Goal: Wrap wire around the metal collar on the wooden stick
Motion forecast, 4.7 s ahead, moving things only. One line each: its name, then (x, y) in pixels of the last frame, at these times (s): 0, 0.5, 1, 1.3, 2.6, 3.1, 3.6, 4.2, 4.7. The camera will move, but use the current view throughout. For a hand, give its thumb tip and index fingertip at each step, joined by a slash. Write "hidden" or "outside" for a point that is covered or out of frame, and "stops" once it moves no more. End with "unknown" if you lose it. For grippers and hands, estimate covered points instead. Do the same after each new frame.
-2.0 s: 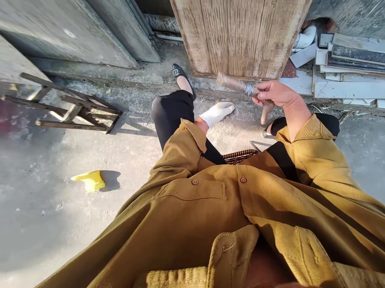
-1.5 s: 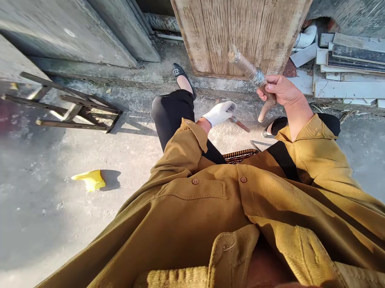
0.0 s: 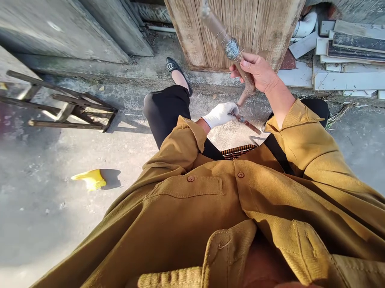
bent wooden stick with wire-wrapped metal collar: (236, 58) (279, 28) (305, 21) (260, 49) (248, 70) (259, 95) (240, 87) (239, 71) (240, 70)
straight reddish-brown stick with wire band: (242, 120) (238, 96) (236, 85) (229, 93) (238, 117) (237, 110) (234, 103) (239, 102) (239, 102)
left hand: (234, 118)/(236, 115) (228, 103)/(229, 105) (223, 92)/(223, 95) (201, 81)/(223, 91) (236, 102)/(235, 106) unknown
right hand: (238, 62)/(236, 62) (279, 36)/(277, 40) (301, 25)/(301, 32) (257, 55)/(261, 60) (246, 73)/(249, 79) (260, 98)/(262, 96) (240, 94)/(243, 95) (239, 76)/(238, 78) (237, 70)/(240, 77)

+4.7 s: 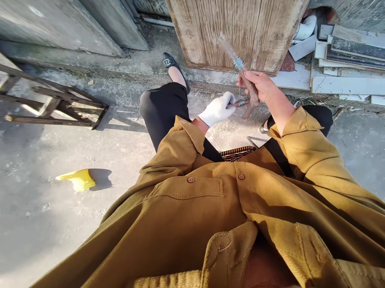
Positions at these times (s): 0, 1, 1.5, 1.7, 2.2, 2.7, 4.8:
bent wooden stick with wire-wrapped metal collar: (242, 71) (237, 81) (249, 87) (257, 111) (245, 81) (238, 78) (246, 87)
straight reddish-brown stick with wire band: (239, 103) (225, 117) (227, 118) (231, 113) (240, 99) (241, 108) (240, 104)
left hand: (231, 109)/(233, 104) (234, 93)/(235, 91) (234, 109)/(237, 113) (232, 110)/(234, 113) (232, 108)/(235, 101) (232, 114)/(237, 106) (230, 108)/(235, 109)
right hand: (240, 71)/(242, 78) (229, 87)/(236, 87) (247, 93)/(250, 91) (259, 117)/(258, 112) (243, 85)/(247, 90) (233, 80)/(238, 83) (239, 94)/(244, 95)

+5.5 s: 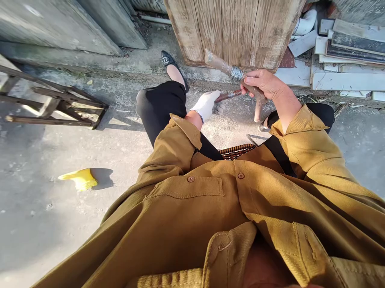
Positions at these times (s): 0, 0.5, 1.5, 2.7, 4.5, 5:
bent wooden stick with wire-wrapped metal collar: (241, 78) (236, 78) (241, 95) (245, 75) (240, 97) (239, 83)
straight reddish-brown stick with wire band: (230, 94) (230, 112) hidden (233, 94) (238, 105) (245, 108)
left hand: (221, 90)/(226, 97) (234, 97)/(236, 93) unknown
right hand: (238, 81)/(243, 87) (234, 84)/(237, 88) (241, 100)/(242, 100) (238, 76)/(244, 83) (239, 100)/(241, 101) (237, 87)/(238, 89)

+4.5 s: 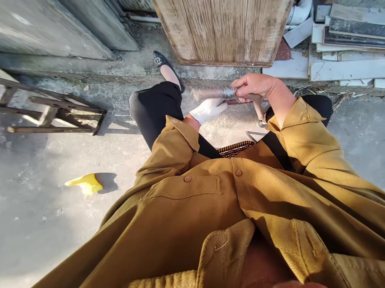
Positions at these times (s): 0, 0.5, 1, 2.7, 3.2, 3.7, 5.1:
bent wooden stick with wire-wrapped metal collar: (235, 93) (233, 78) (234, 79) (234, 85) (228, 74) (236, 56) (232, 70)
straight reddish-brown stick with wire band: (235, 102) (241, 104) (228, 102) hidden hidden (230, 112) (222, 99)
left hand: (226, 103)/(228, 101) (224, 106)/(232, 102) (215, 92)/(216, 94) unknown
right hand: (234, 97)/(236, 98) (232, 83)/(233, 85) (236, 82)/(236, 86) (234, 94)/(240, 94) (229, 79)/(227, 81) (232, 58)/(235, 62) (228, 75)/(233, 81)

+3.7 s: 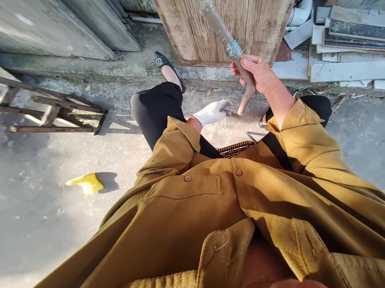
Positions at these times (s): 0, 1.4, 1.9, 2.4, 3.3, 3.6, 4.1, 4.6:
bent wooden stick with wire-wrapped metal collar: (237, 57) (233, 71) (233, 71) (238, 106) (237, 93) (234, 76) (233, 68) (236, 67)
straight reddish-brown stick with wire band: (230, 113) (222, 100) (223, 116) hidden hidden (230, 100) (233, 101) (223, 93)
left hand: (223, 113)/(231, 105) (204, 89)/(210, 86) (225, 98)/(229, 101) (224, 103)/(226, 105) unknown
right hand: (233, 60)/(236, 63) (229, 76)/(233, 82) (227, 79)/(234, 81) (236, 100)/(239, 99) (239, 105)/(240, 104) (228, 84)/(238, 87) (230, 62)/(233, 73) (232, 66)/(236, 74)

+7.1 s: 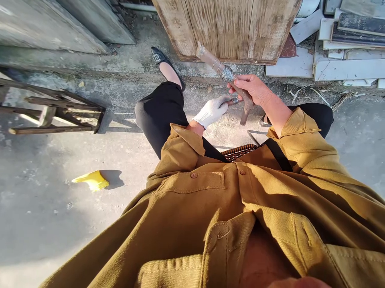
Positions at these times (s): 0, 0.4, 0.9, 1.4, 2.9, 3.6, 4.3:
bent wooden stick with wire-wrapped metal collar: (233, 78) (245, 71) (234, 78) (232, 79) (272, 47) (309, 46) (311, 56)
straight reddish-brown stick with wire band: (233, 101) (236, 99) (230, 103) (231, 113) (224, 86) (222, 52) (214, 88)
left hand: (227, 106)/(232, 102) (225, 104)/(230, 97) (210, 88)/(220, 86) (231, 109)/(231, 107) (211, 101)/(215, 88) (199, 56)/(206, 81) (198, 80)/(198, 89)
right hand: (227, 82)/(230, 85) (242, 70)/(244, 76) (232, 79)/(234, 83) (227, 83)/(231, 86) (272, 46)/(269, 52) (310, 47)/(302, 49) (313, 61)/(301, 60)

